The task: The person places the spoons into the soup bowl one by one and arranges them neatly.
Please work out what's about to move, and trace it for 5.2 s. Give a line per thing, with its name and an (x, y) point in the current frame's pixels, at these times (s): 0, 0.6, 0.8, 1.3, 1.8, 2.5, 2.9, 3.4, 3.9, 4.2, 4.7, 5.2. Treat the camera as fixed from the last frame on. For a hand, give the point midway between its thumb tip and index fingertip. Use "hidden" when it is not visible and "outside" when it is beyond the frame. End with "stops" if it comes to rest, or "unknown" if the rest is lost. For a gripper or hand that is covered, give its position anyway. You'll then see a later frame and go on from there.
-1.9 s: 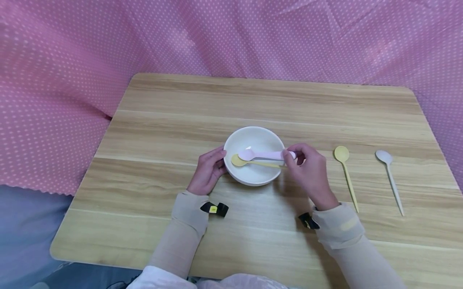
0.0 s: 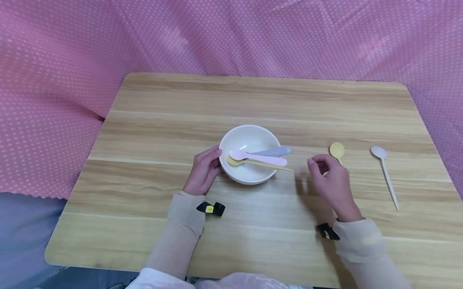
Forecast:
long yellow spoon: (341, 164) (341, 164) (341, 164) (344, 173) (344, 173) (344, 170) (348, 164) (346, 162) (348, 160) (348, 160) (342, 153) (328, 148)
right hand: (307, 161) (333, 171) (340, 176) (345, 188) (344, 190) (346, 186) (353, 172) (357, 167) (359, 164) (360, 162) (356, 159) (343, 152)

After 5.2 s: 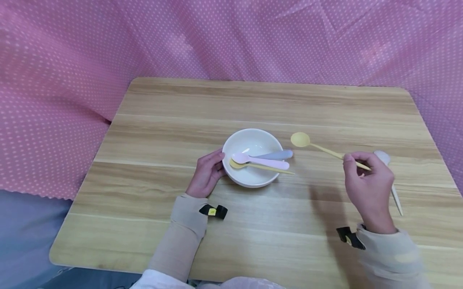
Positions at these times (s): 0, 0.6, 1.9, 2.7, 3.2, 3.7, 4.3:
long yellow spoon: (328, 151) (299, 157) (271, 161) (262, 160) stops
right hand: (344, 156) (313, 159) (281, 163) (273, 162) (271, 164) (277, 168) (294, 172)

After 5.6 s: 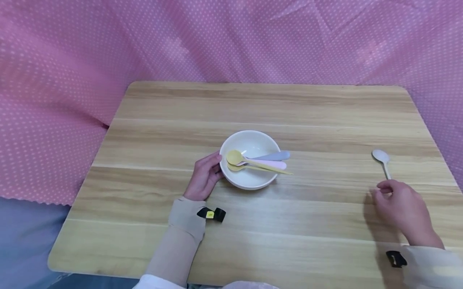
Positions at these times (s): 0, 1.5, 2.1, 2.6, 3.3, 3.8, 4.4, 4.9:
long pale grey spoon: (388, 176) (390, 179) (393, 175) (397, 171) (407, 170) (403, 169) (397, 167) (388, 163)
right hand: (370, 188) (394, 202) (397, 195) (403, 187) (420, 180) unknown

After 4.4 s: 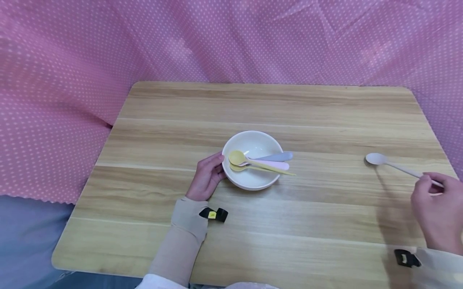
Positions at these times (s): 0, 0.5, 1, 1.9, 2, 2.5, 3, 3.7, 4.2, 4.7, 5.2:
long pale grey spoon: (402, 169) (392, 165) (386, 163) (377, 161) (376, 161) (370, 160) (365, 158) (352, 156) (342, 154) (332, 153) (321, 152)
right hand: (419, 175) (414, 170) (408, 168) (401, 166) (400, 166) (392, 164) (387, 163) (375, 161) (366, 159) (354, 157) (341, 156)

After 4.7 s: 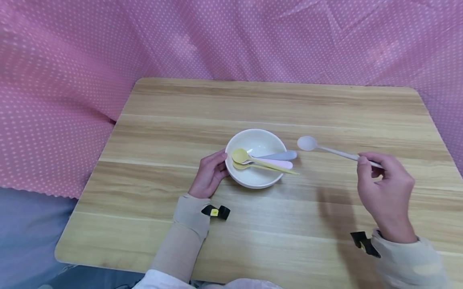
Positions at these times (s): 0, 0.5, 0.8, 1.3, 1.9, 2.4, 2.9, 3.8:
long pale grey spoon: (338, 153) (327, 151) (318, 152) (302, 153) (286, 157) (275, 158) (268, 158) (265, 163)
right hand: (360, 157) (347, 156) (338, 156) (320, 156) (304, 157) (292, 158) (281, 159) (284, 167)

